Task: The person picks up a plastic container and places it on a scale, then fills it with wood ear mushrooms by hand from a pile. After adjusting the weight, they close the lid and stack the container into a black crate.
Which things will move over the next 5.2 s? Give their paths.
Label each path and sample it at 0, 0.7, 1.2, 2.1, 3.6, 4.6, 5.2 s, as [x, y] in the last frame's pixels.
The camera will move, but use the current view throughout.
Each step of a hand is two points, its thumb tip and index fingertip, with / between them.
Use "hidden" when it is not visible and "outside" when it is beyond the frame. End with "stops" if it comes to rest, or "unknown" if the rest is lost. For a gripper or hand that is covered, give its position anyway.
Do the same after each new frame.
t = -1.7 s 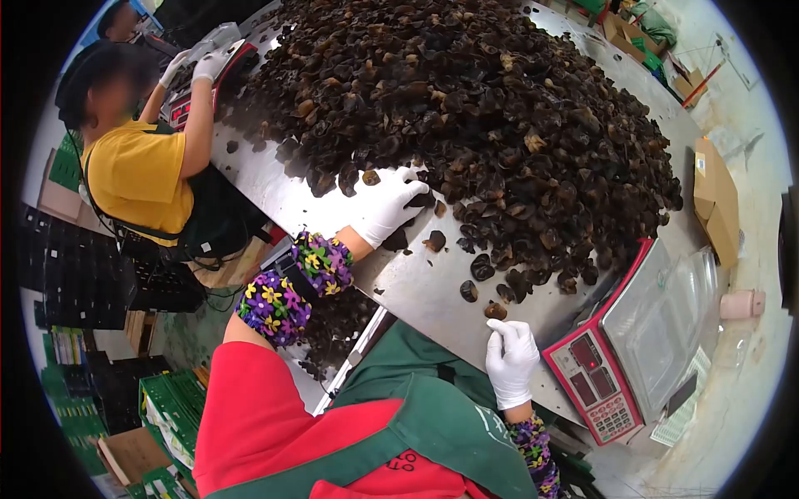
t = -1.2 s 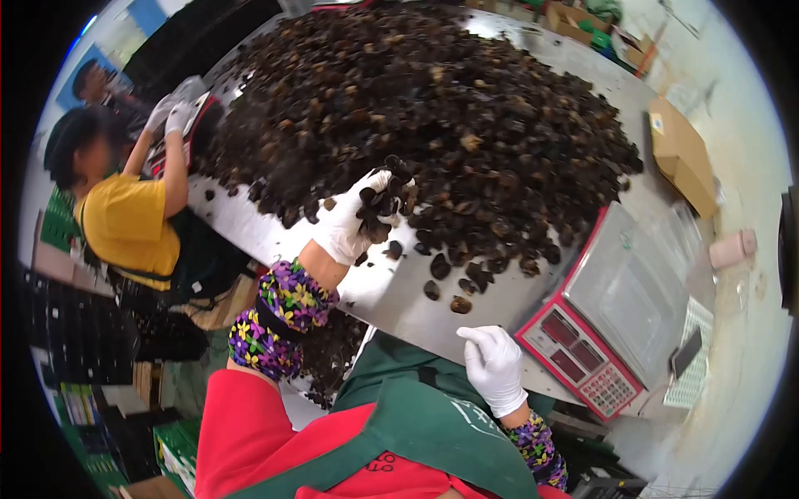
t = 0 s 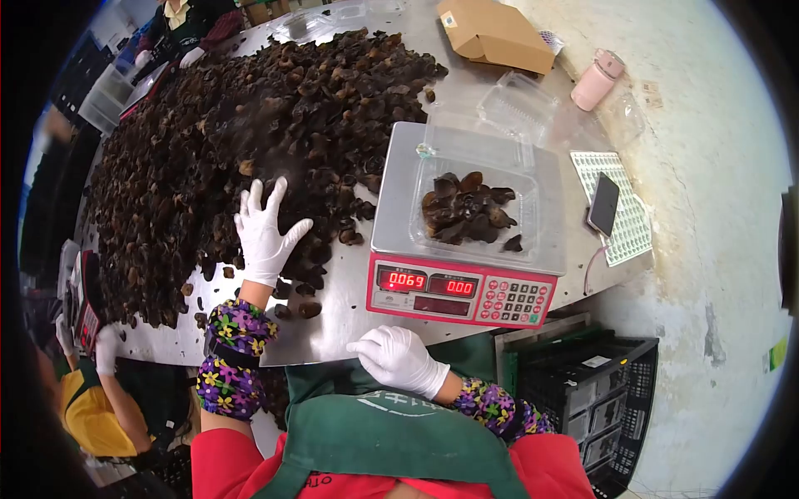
handful of wood ear mushrooms: hidden [234, 277] [275, 249] [450, 179] hidden hidden hidden
handful of wood ear mushrooms: hidden hidden hidden hidden hidden [267, 278] [245, 286]
left hand: [300, 219]/[279, 181] [235, 267]/[232, 264] [277, 235]/[278, 229] [461, 190]/[466, 174] [270, 288]/[254, 268] [293, 289]/[267, 245] [237, 273]/[240, 276]
right hand: [363, 355]/[354, 348] [349, 343]/[338, 338] [347, 341]/[335, 335] [346, 347]/[343, 340] [347, 341]/[335, 336] stops

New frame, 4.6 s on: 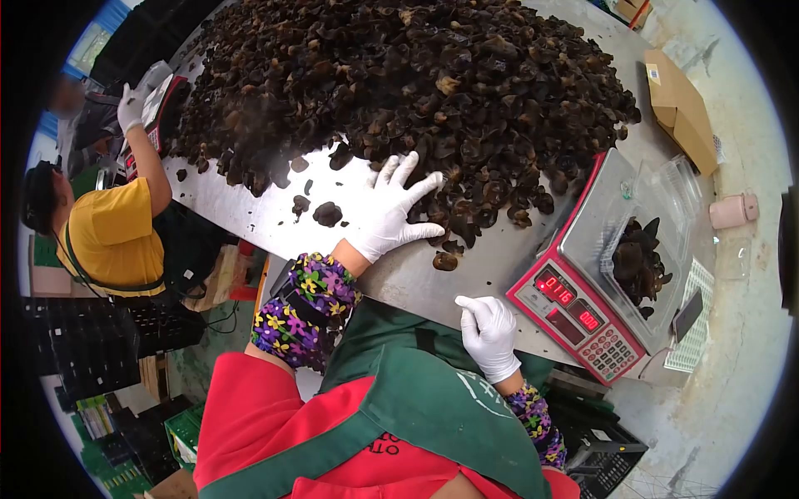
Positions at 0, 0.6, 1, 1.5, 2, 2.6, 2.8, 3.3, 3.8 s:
handful of wood ear mushrooms: [418, 206] [387, 200] [543, 188] [656, 281] [654, 267] hidden hidden hidden hidden
wood ear mushroom piece: hidden hidden hidden hidden [548, 340] [488, 319] [472, 313] hidden hidden
left hand: [441, 232]/[438, 175] [390, 183]/[391, 188] [554, 180]/[554, 183] [657, 304]/[676, 285] [615, 232]/[623, 215] [456, 335]/[474, 317] [464, 311]/[475, 300] [463, 256]/[470, 220] [501, 292]/[509, 275]
right hand: [466, 312]/[462, 301] [466, 313]/[463, 303] [505, 337]/[502, 329] [640, 364]/[648, 358] [673, 353]/[680, 344] [531, 360]/[527, 355] [523, 358]/[516, 350] [675, 357]/[681, 341] [744, 321]/[744, 317]

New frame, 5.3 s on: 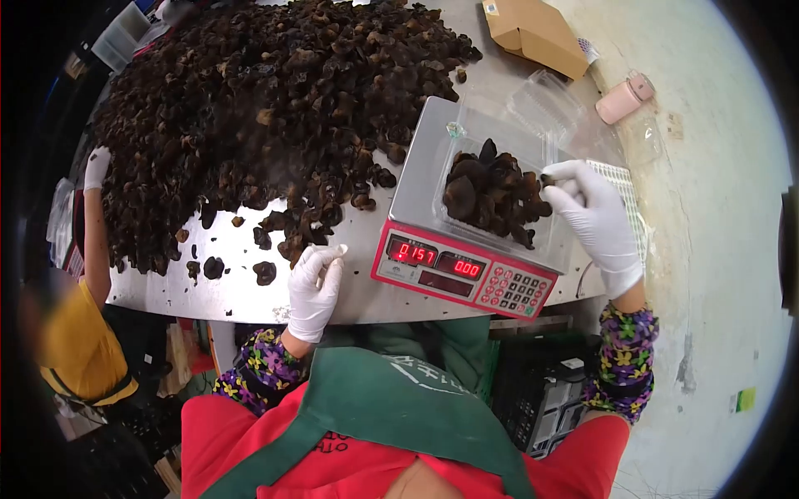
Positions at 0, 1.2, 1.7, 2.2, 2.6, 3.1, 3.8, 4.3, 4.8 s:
clear plastic clamshell container: [497, 185] [497, 185] [497, 185] [497, 185] [497, 185] [500, 196] [499, 218] [601, 399] hidden
handful of wood ear mushrooms: hidden [306, 227] [460, 188] [488, 200] [461, 188] hidden hidden hidden hidden
left hand: [337, 262]/[342, 251] [311, 230]/[313, 221] [440, 195]/[449, 179] [499, 202]/[516, 180] [428, 205]/[416, 172] [430, 189]/[436, 190] [436, 250]/[431, 235] [491, 325]/[504, 292] [417, 259]/[424, 244]
right hand: [548, 193]/[548, 177] [580, 265]/[571, 250] [577, 256]/[570, 242] [590, 252]/[584, 239] [592, 190]/[581, 175] [584, 196]/[568, 183] [549, 265]/[548, 263] [608, 418]/[614, 410] [537, 489]/[546, 490]

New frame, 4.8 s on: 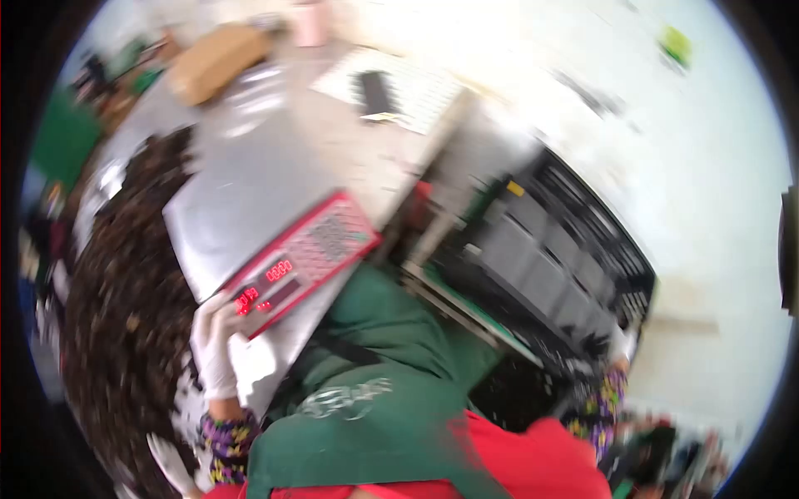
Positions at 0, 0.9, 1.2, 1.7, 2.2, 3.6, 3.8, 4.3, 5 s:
clear plastic clamshell container: [253, 100] [254, 96] [260, 96] [250, 106] [248, 104] [208, 242] stops
handful of wood ear mushrooms: hidden hidden hidden hidden hidden [197, 375] [206, 363] [202, 307] [201, 235]
small bunch of wood ear mushrooms: hidden hidden hidden hidden hidden [208, 387] [211, 365] [198, 287] [227, 228]
left hand: [224, 313]/[224, 298] [235, 374]/[226, 366] [240, 372]/[232, 365] [237, 372]/[229, 366] [238, 372]/[229, 366] [187, 387]/[169, 380] [199, 374]/[186, 366] [177, 340]/[159, 330] [167, 320]/[153, 309]
right hand: [612, 324]/[623, 315] [262, 117]/[264, 116] [273, 117]/[276, 110] [266, 125]/[271, 116] [255, 114]/[262, 101] [214, 389]/[195, 380] [224, 379]/[210, 376] [217, 295]/[183, 279] [251, 313]/[222, 310]

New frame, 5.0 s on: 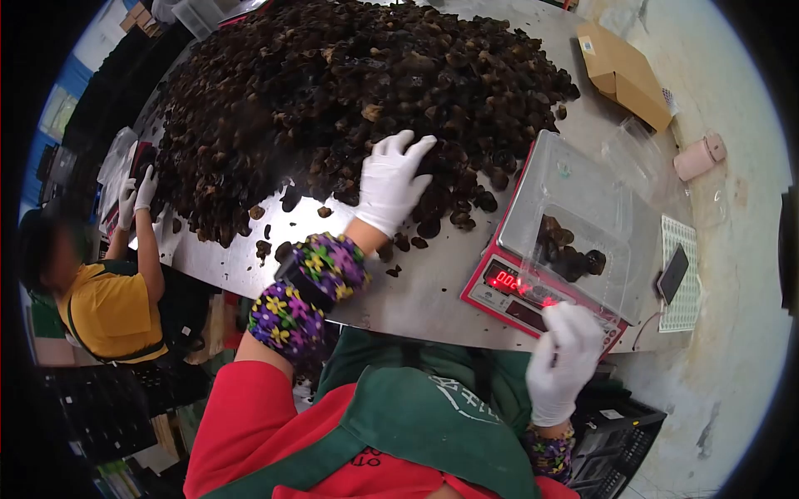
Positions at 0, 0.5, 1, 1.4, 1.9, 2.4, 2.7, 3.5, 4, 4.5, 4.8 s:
clear plastic clamshell container: [579, 237] [557, 230] [583, 236] stops
handful of wood ear mushrooms: hidden hidden hidden hidden hidden hidden [359, 193] [581, 250] [575, 261] stops
handful of wood ear mushrooms: hidden hidden hidden hidden hidden hidden hidden hidden [373, 246] [394, 249] [390, 219]
left hand: [425, 177]/[433, 154] [352, 217]/[352, 195] [392, 204]/[391, 196] [377, 227]/[376, 205] [359, 237]/[354, 233] [390, 198]/[393, 174] [369, 185]/[371, 183] [584, 261]/[609, 232] [342, 252]/[336, 227] [398, 255]/[399, 233] [410, 218]/[410, 201]
right hand: [547, 332]/[547, 308] [533, 298]/[534, 274] [462, 325]/[457, 307] [416, 320]/[409, 308] [417, 320]/[410, 310] [417, 320]/[411, 307] [418, 319]/[411, 310] [414, 330]/[417, 320] [418, 319]/[411, 310] [417, 296]/[407, 284] [413, 316]/[406, 304]

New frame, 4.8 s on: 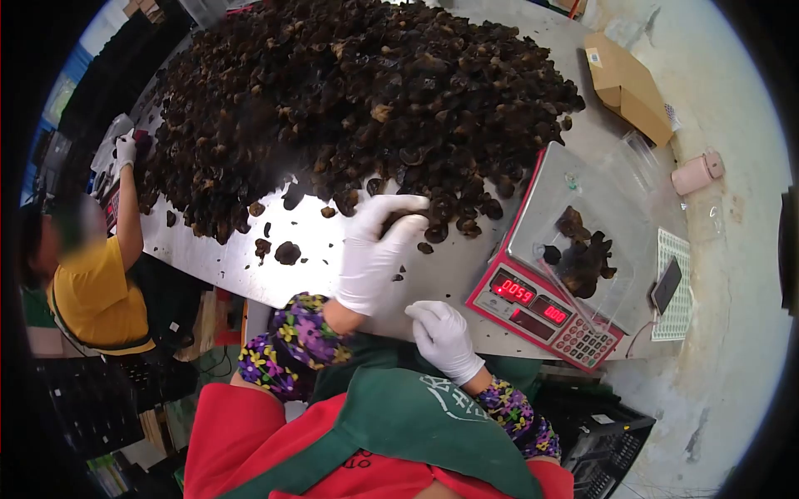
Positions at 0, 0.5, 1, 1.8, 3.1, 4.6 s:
handful of wood ear mushrooms: [399, 223] [602, 263] [585, 266] hidden hidden hidden
handful of wood ear mushrooms: hidden hidden [458, 206] [466, 189] [589, 256] hidden
small bunch of wood ear mushrooms: hidden hidden hidden hidden [396, 183] [622, 286]
left hand: [424, 225]/[424, 208] [616, 292]/[634, 264] [460, 229]/[466, 178] [465, 149]/[484, 153] [410, 182]/[414, 168] [616, 293]/[642, 280]
right hand: [417, 322]/[411, 309] [413, 331]/[411, 305] [417, 323]/[412, 316] [418, 324]/[413, 315] [568, 355]/[571, 344] [597, 366]/[609, 355]

